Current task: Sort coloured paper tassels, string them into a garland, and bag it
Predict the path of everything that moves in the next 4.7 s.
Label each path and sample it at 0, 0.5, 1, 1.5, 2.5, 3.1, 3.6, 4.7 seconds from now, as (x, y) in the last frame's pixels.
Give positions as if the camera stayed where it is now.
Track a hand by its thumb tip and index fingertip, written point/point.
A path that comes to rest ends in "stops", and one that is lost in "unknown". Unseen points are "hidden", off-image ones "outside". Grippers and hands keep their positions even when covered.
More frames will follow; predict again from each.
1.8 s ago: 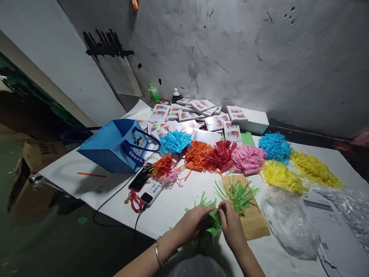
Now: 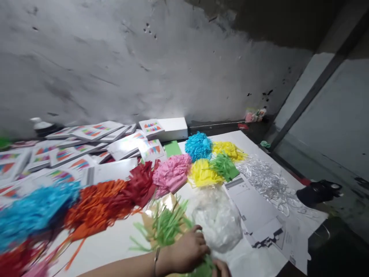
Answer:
light green paper tassel: (202, 269) outside outside outside outside outside outside outside
left hand: (209, 264)/(214, 255) outside outside outside outside outside outside outside
right hand: (213, 254)/(212, 246) outside outside outside outside outside outside outside

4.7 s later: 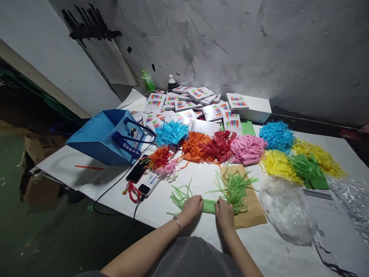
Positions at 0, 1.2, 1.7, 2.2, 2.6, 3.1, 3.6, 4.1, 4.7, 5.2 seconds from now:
light green paper tassel: (209, 206) (207, 207) (204, 210) (205, 212) (204, 212) (206, 216) (207, 215) (208, 207) (218, 233) (238, 240)
left hand: (201, 200)/(201, 204) (201, 202)/(199, 204) (202, 210)/(202, 211) (199, 210)/(198, 212) (201, 212)/(200, 212) (202, 214)/(200, 215) (203, 211)/(202, 213) (208, 213)/(209, 215) (230, 217)/(226, 221) (244, 222)/(241, 226)
right hand: (218, 202)/(217, 203) (215, 205)/(214, 204) (209, 212)/(206, 211) (215, 212)/(213, 214) (209, 214)/(207, 216) (212, 216)/(210, 218) (215, 215)/(211, 217) (212, 216)/(208, 215) (227, 224)/(226, 219) (244, 229)/(237, 233)

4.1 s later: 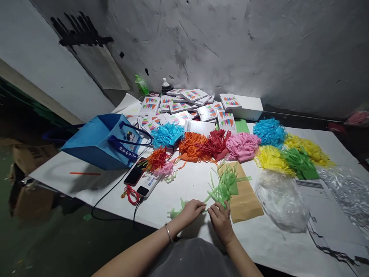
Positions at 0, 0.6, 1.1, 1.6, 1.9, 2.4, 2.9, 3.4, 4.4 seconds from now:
light green paper tassel: (206, 203) (213, 223) (226, 229) (239, 244) (235, 239) (275, 221) (268, 227) (255, 216) (224, 232)
crumpled clear plastic bag: (281, 201) (281, 201) (281, 201) (281, 201) (279, 194) (276, 192) (283, 207) stops
left hand: (206, 208)/(207, 211) (226, 208)/(223, 213) (240, 213)/(237, 216) (282, 214)/(283, 217) (292, 214)/(298, 212) (277, 205)/(282, 208) (283, 197)/(280, 198) (275, 204)/(268, 203) (234, 217)/(231, 221)
right hand: (210, 211)/(206, 210) (224, 216)/(223, 212) (240, 218)/(234, 223) (263, 233)/(256, 240) (265, 233)/(258, 239) (300, 210)/(292, 211) (295, 217)/(286, 217) (273, 209)/(266, 213) (233, 223)/(230, 220)

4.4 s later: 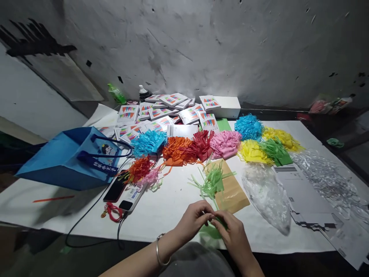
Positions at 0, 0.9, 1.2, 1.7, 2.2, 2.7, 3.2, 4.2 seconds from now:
light green paper tassel: (212, 230) (153, 200) stops
light green paper tassel: (212, 182) (213, 179) (212, 181) (200, 187) (196, 205) (198, 198) (192, 210) (191, 205)
left hand: (214, 213)/(213, 218) (209, 195)/(213, 188) (211, 195)/(213, 190) (203, 196)/(207, 197) (194, 199)/(195, 203) (187, 197)/(195, 192) (182, 224)/(190, 212) (184, 201)/(185, 196)
right hand: (215, 219)/(212, 217) (218, 187)/(218, 187) (216, 192)/(217, 192) (204, 195)/(205, 192) (206, 201)/(206, 201) (207, 204)/(200, 200) (203, 215)/(195, 212) (197, 209)/(193, 209)

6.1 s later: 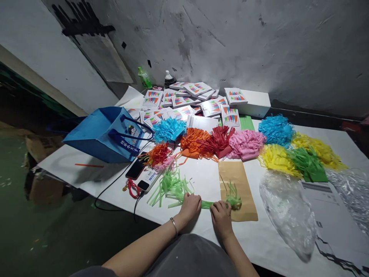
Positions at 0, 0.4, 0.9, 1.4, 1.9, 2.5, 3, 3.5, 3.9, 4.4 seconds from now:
light green paper tassel: (206, 205) (207, 208) (207, 209) (209, 209) (208, 209) (208, 208) (205, 207) (207, 207) (208, 206) (205, 216)
left hand: (201, 199)/(200, 203) (203, 210)/(202, 210) (200, 207)/(200, 208) (204, 211)/(205, 208) (201, 206)/(200, 207) (202, 203)/(201, 203) (203, 206)/(203, 207) (202, 202)/(202, 204) (204, 208)/(205, 210) (215, 209)/(210, 212)
right hand: (211, 208)/(210, 207) (213, 209)/(211, 210) (215, 209)/(214, 213) (211, 213)/(210, 214) (212, 213)/(212, 212) (215, 209)/(212, 209) (208, 208)/(206, 210) (215, 207)/(213, 208) (211, 209)/(208, 209) (215, 207)/(213, 209)

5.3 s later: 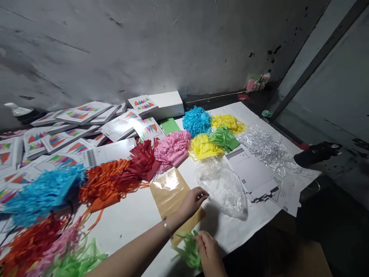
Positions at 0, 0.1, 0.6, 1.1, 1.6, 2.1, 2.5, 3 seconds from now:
light green paper tassel: (190, 249) (190, 249) (193, 244) (198, 246) outside outside outside outside
left hand: (207, 197)/(208, 198) (213, 191)/(216, 193) (213, 187)/(216, 190) (196, 211)/(197, 211) (136, 268)/(142, 261) outside outside outside
right hand: (199, 236)/(194, 244) (200, 235)/(196, 243) (200, 231)/(197, 240) (203, 232)/(199, 232) (144, 273)/outside outside outside outside

